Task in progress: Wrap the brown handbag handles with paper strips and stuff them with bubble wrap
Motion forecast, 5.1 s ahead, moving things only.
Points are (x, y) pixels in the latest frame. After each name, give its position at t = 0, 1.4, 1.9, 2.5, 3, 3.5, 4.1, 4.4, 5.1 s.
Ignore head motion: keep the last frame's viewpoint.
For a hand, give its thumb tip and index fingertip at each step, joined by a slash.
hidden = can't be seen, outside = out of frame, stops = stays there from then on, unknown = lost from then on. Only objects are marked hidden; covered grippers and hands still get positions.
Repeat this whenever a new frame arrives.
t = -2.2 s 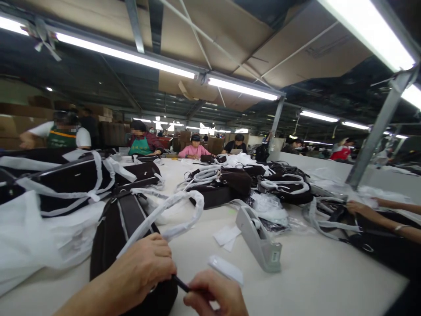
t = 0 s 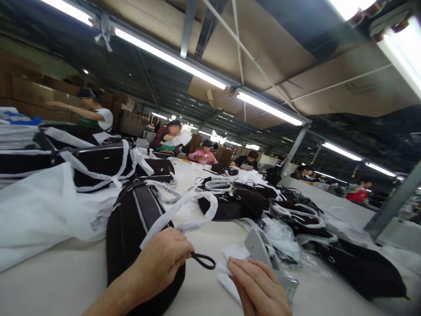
white paper strip: (230, 258) (200, 259) (174, 217) (189, 237) (188, 231) (188, 231) (187, 237) (186, 247) (177, 229)
left hand: (186, 251)/(184, 266) (188, 254)/(186, 265) (164, 248)/(180, 243) (175, 238)/(180, 246) (173, 234)/(179, 240) (169, 232)/(179, 237) (163, 242)/(179, 234) (165, 243)/(173, 240) (171, 233)/(174, 238)
right hand: (235, 277)/(225, 267) (203, 268)/(195, 251) (180, 251)/(183, 203) (177, 237)/(183, 212) (177, 236)/(174, 230) (175, 230)/(174, 234) (174, 235)/(173, 238) (173, 242)/(171, 238) (177, 232)/(175, 233)

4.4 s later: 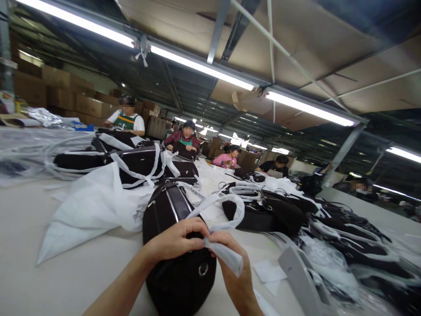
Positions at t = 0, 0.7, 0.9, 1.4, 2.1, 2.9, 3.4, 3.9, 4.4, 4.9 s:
dark brown handbag: (178, 248) (178, 247) (178, 247) (178, 249) (176, 249) (177, 245) (173, 252) (199, 270) (199, 262) (199, 262)
white paper strip: (225, 255) (214, 234) (215, 231) (213, 225) (221, 238) (212, 232) (176, 296) (265, 291) (282, 300) (276, 290)
left hand: (204, 246)/(211, 245) (208, 238)/(210, 242) (208, 236)/(211, 241) (207, 235)/(210, 240) (201, 243)/(214, 242) (210, 242)/(213, 246) (201, 277)/(193, 288) (231, 289)/(251, 278) (252, 288)/(261, 284) (250, 278)/(255, 295)
right hand: (211, 247)/(209, 243) (214, 237)/(212, 238) (215, 238)/(216, 230) (212, 235)/(207, 225) (213, 230)/(207, 230) (216, 248)/(215, 237) (192, 282)/(179, 276) (250, 276)/(244, 277) (265, 288)/(257, 282) (257, 295)/(263, 278)

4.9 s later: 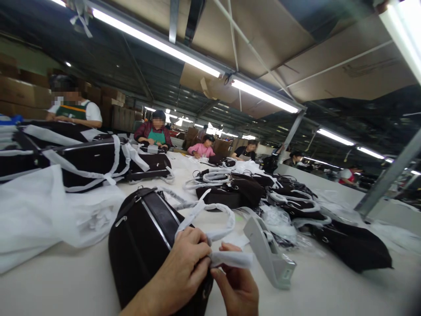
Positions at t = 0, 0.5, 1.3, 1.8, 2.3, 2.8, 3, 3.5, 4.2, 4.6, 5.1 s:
dark brown handbag: (157, 256) (156, 257) (158, 255) (159, 238) (161, 238) (155, 244) (156, 252) (153, 258) (151, 255) (153, 252) (152, 250)
white paper strip: (230, 260) (229, 257) (231, 255) (223, 252) (226, 250) (228, 248) (228, 242) (222, 241) (222, 238) (227, 255) (225, 272)
piece of clear tape: hidden hidden hidden hidden hidden (293, 260) (298, 294) (210, 256) (208, 248) hidden hidden
left hand: (208, 257)/(211, 271) (208, 254)/(213, 268) (210, 256)/(212, 271) (208, 251)/(209, 265) (211, 248)/(211, 264) (211, 250)/(209, 266) (209, 247)/(208, 265) (208, 248)/(207, 264) (206, 247)/(206, 267) (207, 254)/(203, 272) (205, 262)/(200, 277)
right hand: (216, 269)/(221, 252) (208, 262)/(206, 250) (210, 252)/(207, 253) (252, 240)/(249, 234) unknown

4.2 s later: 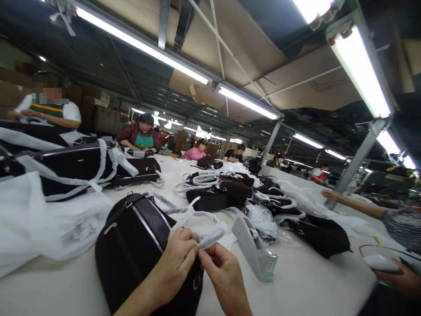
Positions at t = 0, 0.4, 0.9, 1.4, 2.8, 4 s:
white paper strip: (212, 237) (216, 252) (215, 266) (217, 257) (192, 252) (197, 265)
left hand: (198, 246)/(198, 265) (198, 252)/(194, 269) (196, 260)/(192, 274) (197, 256)/(194, 271) (197, 256)/(191, 270) (191, 277)/(193, 276)
right hand: (197, 251)/(198, 260) (205, 253)/(206, 252) (202, 255)/(201, 231) (211, 234)/(202, 249) (195, 258)/(185, 263) (203, 269)/(195, 268)

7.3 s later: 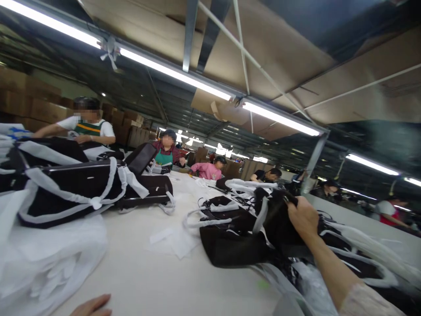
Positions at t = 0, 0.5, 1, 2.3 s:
dark brown handbag: (266, 224) (255, 208) outside hidden
right hand: (290, 200)/(291, 201) (347, 171)/(330, 176) outside unknown

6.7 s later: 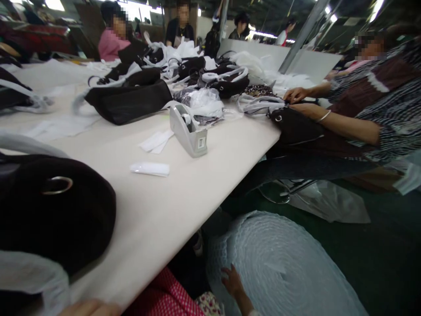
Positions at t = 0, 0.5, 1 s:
bubble wrap sheet: (227, 259) (226, 264) (248, 279)
right hand: (214, 292)/(211, 280) (219, 272)/(221, 276) (278, 308)/outside

